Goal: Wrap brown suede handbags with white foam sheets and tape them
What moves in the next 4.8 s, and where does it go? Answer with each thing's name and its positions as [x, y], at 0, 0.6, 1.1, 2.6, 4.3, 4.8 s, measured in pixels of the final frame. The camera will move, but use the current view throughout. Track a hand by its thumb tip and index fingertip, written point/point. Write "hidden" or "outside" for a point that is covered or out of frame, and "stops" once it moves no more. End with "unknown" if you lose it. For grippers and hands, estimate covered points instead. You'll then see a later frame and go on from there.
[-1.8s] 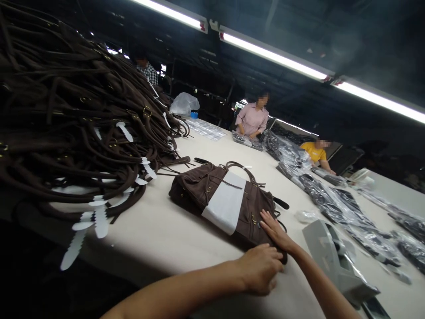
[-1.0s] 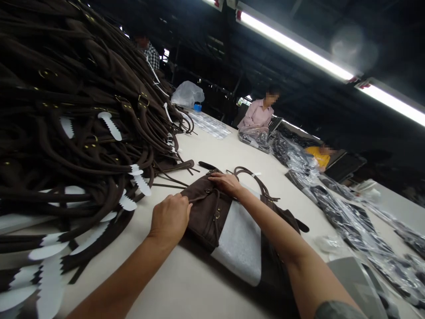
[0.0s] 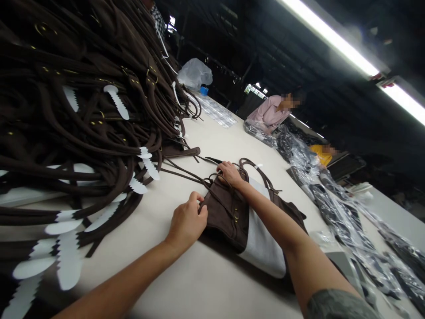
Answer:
brown suede handbag wrapped in white foam: [258, 226] [257, 221] [253, 217] [261, 160] stops
left hand: [202, 205]/[202, 202] [202, 210]/[205, 204] [205, 226]/[230, 228] [237, 179]/[236, 173] unknown
right hand: [221, 175]/[217, 171] [213, 179]/[212, 175] [215, 184]/[217, 173] [258, 182]/[258, 175] [254, 201]/[252, 195] unknown

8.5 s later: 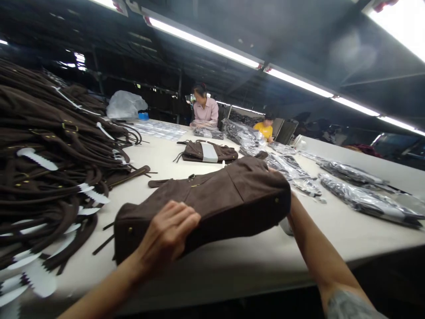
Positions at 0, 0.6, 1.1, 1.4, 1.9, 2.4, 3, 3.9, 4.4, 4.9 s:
brown suede handbag with zip pocket: [206, 202] [215, 222] [214, 224] [215, 223] [210, 221] [207, 209] [209, 205] [208, 213] [207, 211] [207, 215]
left hand: [191, 219]/[201, 222] [189, 247]/[190, 220] [179, 240]/[175, 215] [178, 234]/[173, 229] [171, 232]/[176, 214] [187, 226]/[188, 225] [184, 235]/[199, 226] [155, 274]/[179, 241] [130, 291]/[153, 254] [213, 209]/[200, 211]
right hand: [259, 176]/[255, 178] [275, 210]/[274, 205] [247, 260]/[244, 220] [239, 263]/[239, 239] [235, 230]/[240, 228] [233, 213]/[236, 218] [253, 222]/[248, 220] [250, 239]/[244, 217] [250, 237]/[243, 219] [248, 239]/[242, 220]

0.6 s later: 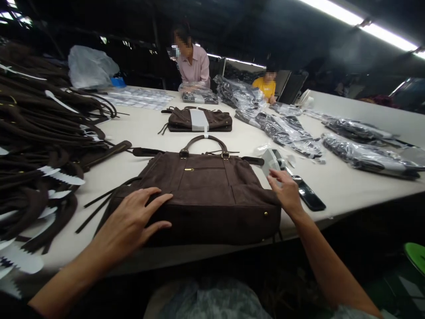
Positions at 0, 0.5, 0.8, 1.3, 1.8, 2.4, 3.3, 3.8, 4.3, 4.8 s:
brown suede handbag with zip pocket: [199, 193] [199, 195] [199, 194] [194, 193] [191, 180] [192, 177] [192, 185] [195, 182] [191, 187] [188, 184]
left hand: [170, 220]/[171, 194] [163, 213]/[158, 190] [156, 210]/[150, 204] [150, 207]/[155, 189] [170, 200]/[172, 198] [165, 209]/[179, 200] [140, 245]/[160, 215] [114, 262]/[132, 229] [196, 180]/[183, 184] [208, 210]/[222, 200]
right hand: [267, 176]/[266, 170] [234, 225]/[232, 188] [226, 227]/[226, 206] [221, 199]/[227, 197] [221, 183]/[224, 187] [243, 190]/[238, 188] [240, 205]/[234, 185] [240, 203]/[233, 187] [238, 205]/[232, 188] [242, 194]/[236, 181]

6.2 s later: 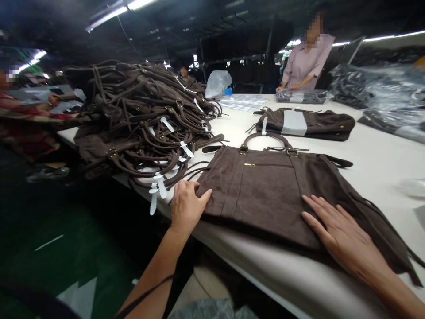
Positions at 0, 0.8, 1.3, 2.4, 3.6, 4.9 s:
brown suede handbag with zip pocket: [269, 188] [277, 192] [275, 190] [271, 196] [270, 181] [264, 180]
left hand: [208, 189]/[199, 183] [201, 184]/[196, 187] [210, 173]/[203, 181] [196, 212]/[191, 220] [214, 191]/[239, 200] [297, 200]/[312, 190]
right hand: [308, 220]/[304, 198] [309, 218]/[306, 200] [312, 217]/[305, 200] [307, 223]/[304, 203] [297, 214]/[293, 193] [296, 213]/[301, 193]

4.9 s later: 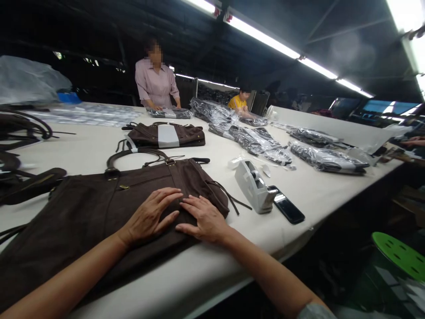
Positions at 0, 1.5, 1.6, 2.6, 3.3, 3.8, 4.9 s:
brown suede handbag with zip pocket: [133, 217] [139, 208] stops
left hand: [175, 215]/[182, 200] [205, 181]/[194, 169] [201, 183]/[192, 171] [206, 185]/[191, 172] [207, 186]/[199, 173] stops
right hand: [176, 230]/[178, 206] [208, 195]/[202, 197] [208, 193]/[204, 198] [196, 167]/[194, 170] [196, 166]/[191, 169] [194, 169]/[194, 171] [191, 178]/[196, 181]

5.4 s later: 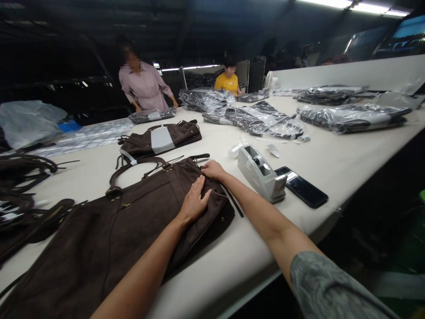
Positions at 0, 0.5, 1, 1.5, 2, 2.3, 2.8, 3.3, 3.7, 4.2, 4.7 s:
brown suede handbag with zip pocket: [138, 229] [138, 232] [144, 227] [147, 226] [146, 225] [145, 226] [147, 231] [145, 230] [136, 232] [139, 230] hidden
left hand: [210, 190]/[206, 177] [205, 193]/[215, 190] [196, 185]/[198, 187] [207, 188]/[206, 191] [208, 185]/[206, 189] [207, 185]/[207, 187] [210, 190]/[211, 190] [219, 188]/[218, 184] [218, 190]/[220, 181] [222, 192]/[220, 177] unknown
right hand: [203, 173]/[203, 174] [224, 184]/[215, 180] [224, 186]/[211, 183] [218, 197]/[207, 202] [205, 194]/[203, 197] [199, 196]/[196, 193] [243, 211]/[222, 211] [223, 207]/[225, 205] [236, 215]/[226, 194] [233, 226]/[221, 222] [190, 180]/[185, 170]

